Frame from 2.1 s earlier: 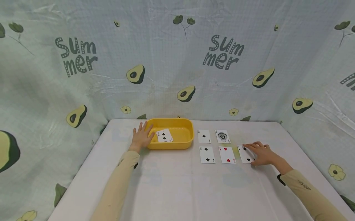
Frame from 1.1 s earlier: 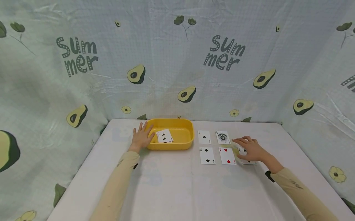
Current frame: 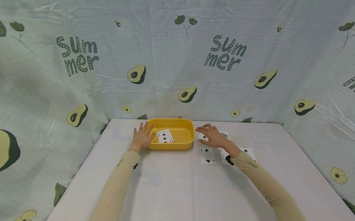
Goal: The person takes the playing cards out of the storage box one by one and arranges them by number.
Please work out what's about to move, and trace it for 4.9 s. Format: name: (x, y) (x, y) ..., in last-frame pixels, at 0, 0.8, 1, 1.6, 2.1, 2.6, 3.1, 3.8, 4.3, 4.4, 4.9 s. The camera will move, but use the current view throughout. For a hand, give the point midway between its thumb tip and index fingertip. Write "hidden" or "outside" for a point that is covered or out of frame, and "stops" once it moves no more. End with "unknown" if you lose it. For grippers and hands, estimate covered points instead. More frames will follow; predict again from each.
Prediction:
three of clubs playing card: (164, 138) (164, 138) (164, 138) (164, 138) (165, 138) (166, 137) (171, 138) (173, 137) (174, 135) (175, 135) (173, 133)
right hand: (195, 135) (174, 135) (171, 135) (166, 135) (166, 137) (166, 139) (170, 139) (172, 138) (173, 135) stops

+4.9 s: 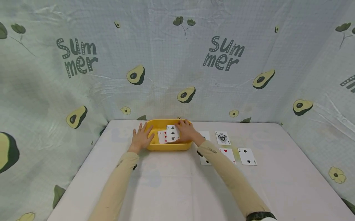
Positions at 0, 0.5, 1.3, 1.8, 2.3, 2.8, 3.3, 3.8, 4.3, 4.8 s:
three of clubs playing card: (172, 133) (178, 130) (187, 135) (200, 139) (221, 146) (235, 156) (223, 166) (215, 172) (211, 175) (209, 178)
right hand: (172, 133) (178, 130) (187, 135) (200, 139) (222, 145) (236, 156) (224, 167) (216, 172) (211, 176) (209, 177)

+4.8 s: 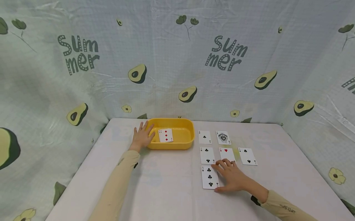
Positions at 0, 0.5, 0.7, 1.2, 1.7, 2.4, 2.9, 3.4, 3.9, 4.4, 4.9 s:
right hand: (209, 177) (210, 178) (210, 178) (209, 176) (204, 163) (192, 142) (180, 134) (169, 132) (166, 134) (167, 138) (170, 138)

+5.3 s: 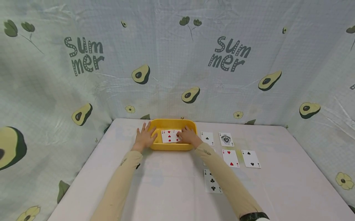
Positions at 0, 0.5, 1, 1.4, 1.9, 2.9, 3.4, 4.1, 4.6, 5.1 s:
three of diamonds playing card: (177, 136) (178, 136) (178, 136) (179, 136) (178, 135) (186, 129) (192, 133) (206, 150) (218, 160) (229, 174)
right hand: (174, 139) (175, 140) (176, 139) (176, 139) (178, 135) (186, 129) (193, 134) (207, 151) (218, 161) (229, 175)

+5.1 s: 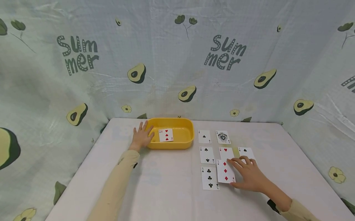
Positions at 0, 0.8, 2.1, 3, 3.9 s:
three of diamonds playing card: (226, 171) (230, 179) stops
right hand: (226, 172) (230, 179) (227, 174) (210, 152) (179, 138)

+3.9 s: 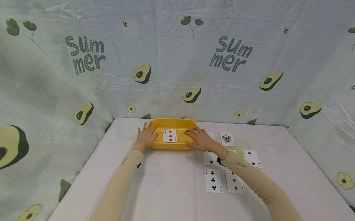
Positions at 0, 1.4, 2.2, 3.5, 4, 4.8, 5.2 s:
three of hearts playing card: (170, 136) (170, 136) (171, 136) (175, 132) (177, 128) (187, 133) (194, 138)
right hand: (183, 139) (169, 138) (170, 138) (175, 132) (177, 129) (187, 133) (195, 138)

